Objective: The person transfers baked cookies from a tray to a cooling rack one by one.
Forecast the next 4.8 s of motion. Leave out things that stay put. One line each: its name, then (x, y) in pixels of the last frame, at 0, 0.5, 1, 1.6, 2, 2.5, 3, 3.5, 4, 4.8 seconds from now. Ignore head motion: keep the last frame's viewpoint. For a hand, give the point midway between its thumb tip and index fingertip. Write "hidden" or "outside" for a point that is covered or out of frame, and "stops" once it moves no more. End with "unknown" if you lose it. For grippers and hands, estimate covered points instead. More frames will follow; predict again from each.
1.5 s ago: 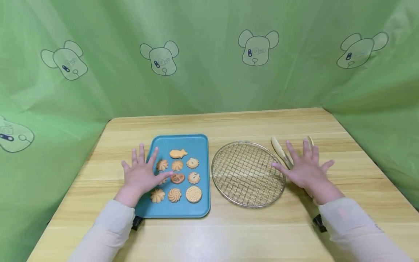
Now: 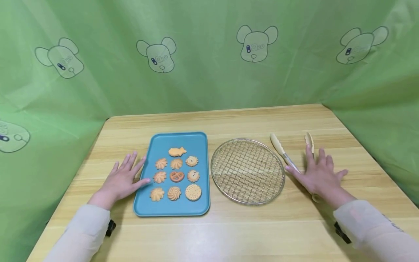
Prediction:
metal tongs with cream tips: (288, 159) (288, 159) (288, 159) (289, 160) (289, 159) (286, 155) (272, 156) (255, 160) (241, 169) (231, 177)
right hand: (307, 155) (309, 159) (312, 161) (313, 161) (314, 160) (311, 156) (298, 156) (280, 156) (265, 161) (253, 165)

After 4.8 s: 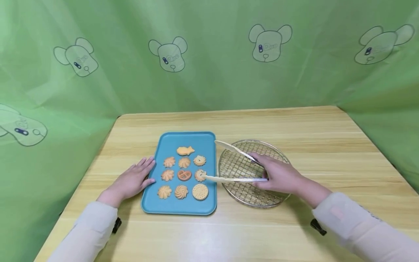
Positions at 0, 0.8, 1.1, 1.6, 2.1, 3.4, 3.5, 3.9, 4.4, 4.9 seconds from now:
metal tongs with cream tips: (238, 180) (232, 194) (231, 196) (231, 197) (230, 195) (236, 184) (240, 181) (249, 174) (264, 168) (273, 164)
round sandwich cookie: (200, 191) (200, 191) (200, 191) (200, 191) (200, 191) (205, 175) (209, 170) (222, 160) (239, 152) (250, 148)
right hand: (261, 167) (251, 177) (249, 182) (248, 185) (248, 185) (256, 177) (259, 175) (271, 169) (286, 165) (295, 162)

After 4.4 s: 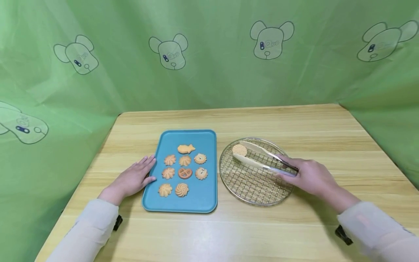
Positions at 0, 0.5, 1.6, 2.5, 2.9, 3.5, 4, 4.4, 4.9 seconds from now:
metal tongs with cream tips: (265, 167) (274, 163) (281, 162) (272, 167) (260, 171) (241, 177) (232, 183) (230, 183) (227, 180)
round sandwich cookie: (240, 151) (251, 147) (259, 147) stops
right hand: (287, 164) (296, 161) (303, 160) (294, 158) (281, 159) (259, 163) (250, 168) (247, 170) (244, 169)

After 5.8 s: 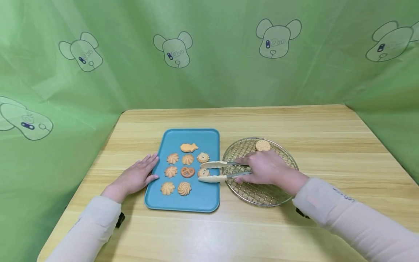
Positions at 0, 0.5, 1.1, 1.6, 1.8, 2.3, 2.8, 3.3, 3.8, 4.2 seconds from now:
metal tongs with cream tips: (228, 177) (232, 174) (245, 167) (255, 169) (260, 170) (277, 171) (290, 170) (303, 171) stops
scalloped chocolate chip cookie: (204, 172) (206, 169) (217, 155) (227, 154) (231, 154) (248, 154) (263, 152) (275, 153) (276, 153) (276, 157)
right hand: (245, 170) (249, 168) (264, 163) (275, 166) (280, 167) (297, 169) (311, 170) (323, 169) stops

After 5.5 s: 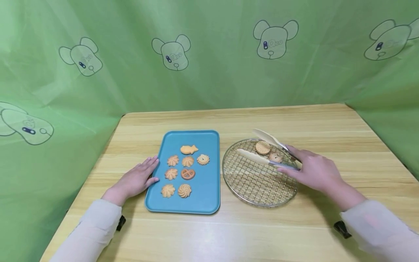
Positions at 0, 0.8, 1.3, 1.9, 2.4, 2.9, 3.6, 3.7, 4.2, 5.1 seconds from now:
metal tongs with cream tips: (270, 163) (239, 160) (228, 165) (224, 168) (222, 165) (226, 163) (243, 156) (247, 156) (258, 157) (266, 159)
scalloped chocolate chip cookie: (203, 159) (203, 159) (203, 159) (203, 159) (203, 160) (205, 155) (221, 145) (225, 144) (236, 144) (244, 147)
right hand: (291, 156) (261, 152) (248, 156) (242, 160) (239, 160) (244, 158) (263, 153) (267, 153) (277, 153) (285, 155)

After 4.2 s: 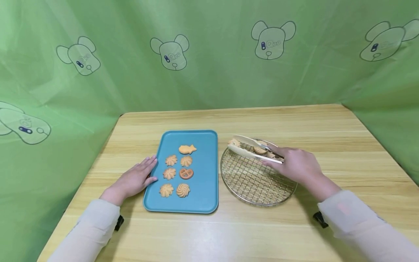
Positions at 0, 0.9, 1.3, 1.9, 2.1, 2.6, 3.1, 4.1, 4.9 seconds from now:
metal tongs with cream tips: (256, 156) (264, 158) (264, 160) (261, 158) (256, 159) (244, 160) (226, 166) (211, 189) (209, 194)
scalloped chocolate chip cookie: (234, 144) (242, 147) stops
right hand: (275, 153) (283, 155) (283, 156) (282, 153) (278, 153) (266, 151) (248, 156) (230, 176) (226, 183)

